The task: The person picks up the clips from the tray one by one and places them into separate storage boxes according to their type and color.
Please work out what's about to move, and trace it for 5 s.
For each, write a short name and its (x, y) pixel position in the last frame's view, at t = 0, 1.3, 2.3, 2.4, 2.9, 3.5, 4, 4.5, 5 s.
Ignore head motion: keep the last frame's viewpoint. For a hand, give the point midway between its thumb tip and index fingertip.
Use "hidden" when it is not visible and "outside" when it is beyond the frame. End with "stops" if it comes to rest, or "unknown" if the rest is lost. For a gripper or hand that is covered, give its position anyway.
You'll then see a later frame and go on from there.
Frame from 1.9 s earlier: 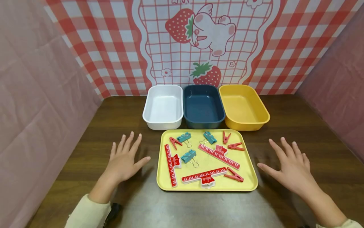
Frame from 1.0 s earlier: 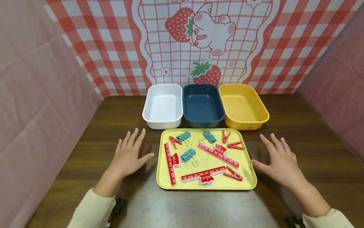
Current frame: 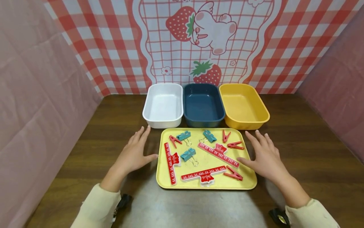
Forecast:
red piano-key clip: (219, 154) (219, 154) (219, 154) (218, 154) (218, 155) (219, 153) (221, 152) (224, 153) (229, 154)
left hand: (158, 140) (165, 144) (166, 149) stops
right hand: (245, 145) (234, 142) (227, 148) (227, 148) (225, 151) (228, 149) (230, 149) (233, 150) (238, 151)

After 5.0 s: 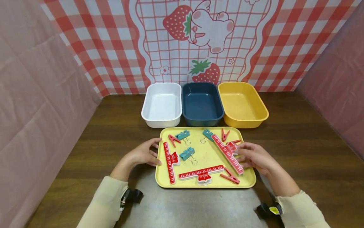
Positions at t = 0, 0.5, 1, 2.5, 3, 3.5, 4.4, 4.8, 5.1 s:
red piano-key clip: (228, 153) (232, 149) (237, 144) (241, 134) (242, 131) (242, 129) (246, 125) (246, 122) (247, 119)
right hand: (237, 150) (242, 147) (247, 142) (252, 133) (253, 130) (253, 129) (257, 125) (258, 122) (258, 120)

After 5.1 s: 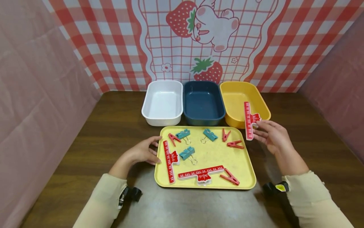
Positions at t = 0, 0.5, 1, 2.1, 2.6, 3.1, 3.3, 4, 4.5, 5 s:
red piano-key clip: (250, 120) (249, 117) (251, 114) (249, 108) (249, 107) (250, 105) (249, 104) (246, 102) (236, 109) (236, 109)
right hand: (261, 121) (259, 117) (260, 114) (258, 108) (258, 107) (259, 105) (258, 104) (257, 101) stops

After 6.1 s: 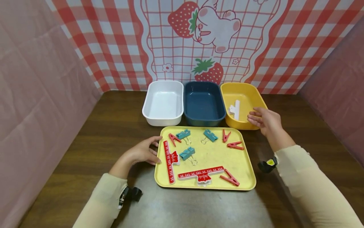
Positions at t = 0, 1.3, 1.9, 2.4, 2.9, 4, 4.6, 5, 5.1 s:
red clothespin: (235, 146) (235, 146) (235, 146) (235, 146) (235, 145) (231, 138) (228, 131) (225, 126) (225, 125)
right hand: (257, 107) (249, 120) (242, 129) (237, 139) (235, 147) (231, 135) (230, 127) (229, 122) (228, 120)

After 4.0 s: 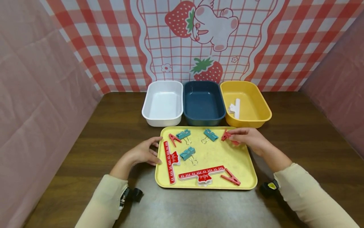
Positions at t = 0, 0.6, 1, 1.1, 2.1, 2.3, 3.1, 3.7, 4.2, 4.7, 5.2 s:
red clothespin: (231, 137) (228, 131) (225, 125) (224, 124) (222, 110) (221, 108) (214, 100) (197, 110) stops
right hand: (231, 134) (230, 126) (229, 121) (228, 119) (226, 106) (225, 104) (219, 96) (220, 92) (223, 94) (222, 98) (225, 104)

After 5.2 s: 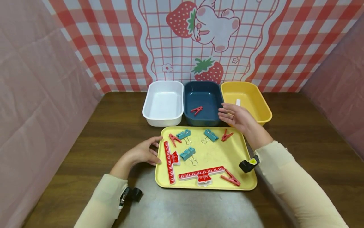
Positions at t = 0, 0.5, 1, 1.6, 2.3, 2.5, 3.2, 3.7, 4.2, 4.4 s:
red clothespin: (226, 136) (226, 136) (226, 136) (226, 136) (224, 139) (224, 139) (227, 130) (223, 123) (221, 117) (220, 114)
right hand: (226, 104) (226, 113) (226, 128) (229, 136) (227, 139) (228, 140) (231, 132) (228, 125) (225, 120) (223, 117)

